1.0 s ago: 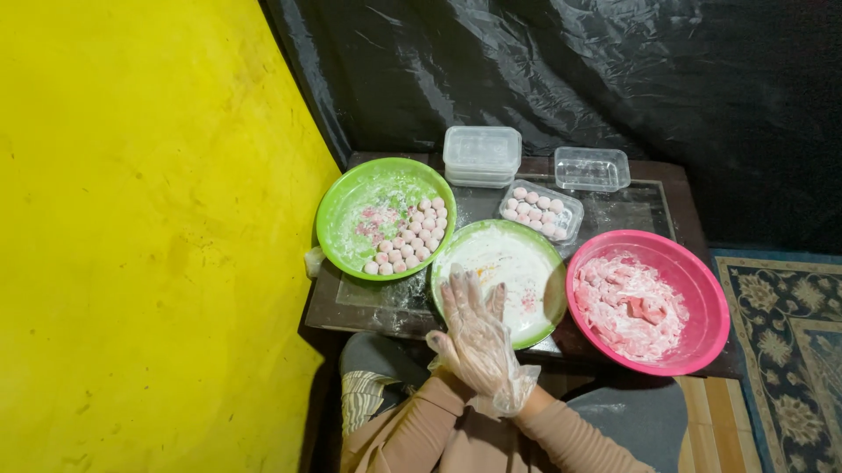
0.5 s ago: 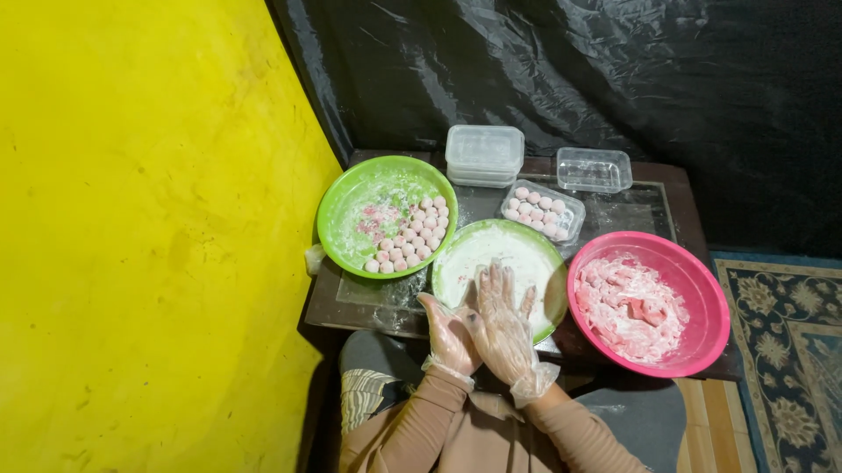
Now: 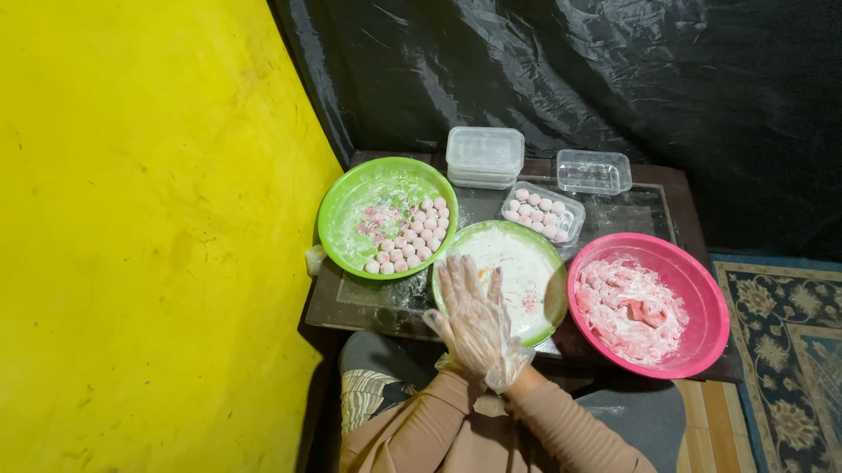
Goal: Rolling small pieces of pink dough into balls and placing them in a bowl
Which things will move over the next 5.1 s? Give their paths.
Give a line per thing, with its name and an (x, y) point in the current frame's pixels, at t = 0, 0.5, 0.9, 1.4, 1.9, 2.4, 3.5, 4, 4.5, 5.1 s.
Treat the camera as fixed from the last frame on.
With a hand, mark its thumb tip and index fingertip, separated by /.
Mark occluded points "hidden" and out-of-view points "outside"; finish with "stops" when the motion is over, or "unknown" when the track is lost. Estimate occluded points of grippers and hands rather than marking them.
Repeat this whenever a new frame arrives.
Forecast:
left hand: (426, 315)/(437, 267) (428, 300)/(478, 268) (435, 319)/(440, 271) (419, 285)/(478, 261) (431, 304)/(441, 255) (414, 278)/(468, 262) (414, 273)/(476, 257) (443, 301)/(461, 257) (434, 278)/(495, 268) (435, 270)/(490, 272)
right hand: (432, 308)/(446, 261) (468, 295)/(480, 256) (452, 293)/(463, 253) (467, 307)/(478, 265) (445, 295)/(453, 252) (467, 311)/(478, 269) (467, 310)/(479, 267) (460, 299)/(451, 263) (508, 278)/(504, 255) (476, 323)/(472, 298)

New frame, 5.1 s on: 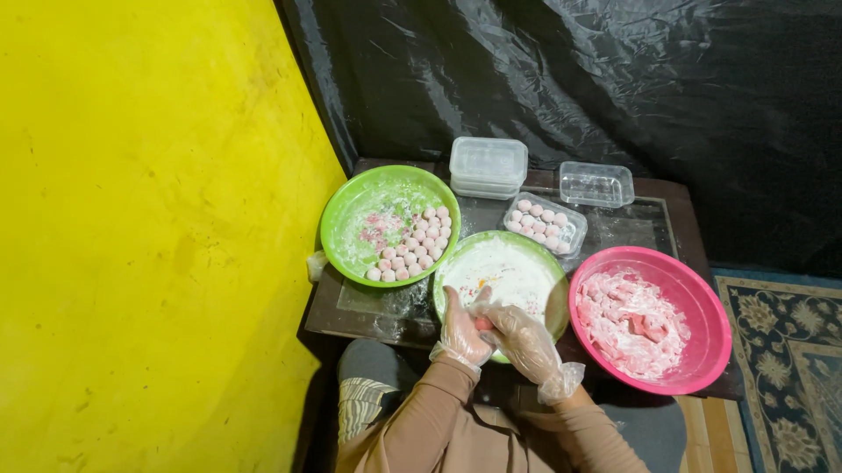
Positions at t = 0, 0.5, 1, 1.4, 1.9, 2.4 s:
small pink dough ball: (483, 323) (510, 310) (473, 300) (473, 300) (468, 300) hidden
left hand: (440, 280)/(494, 284) (467, 282)/(472, 281) (449, 311)/(438, 298) (446, 325)/(430, 306) stops
right hand: (479, 334)/(475, 309) (501, 318)/(506, 305) (496, 322)/(496, 317) (485, 347)/(468, 338) (487, 312)/(485, 305) (451, 315)/(451, 307)

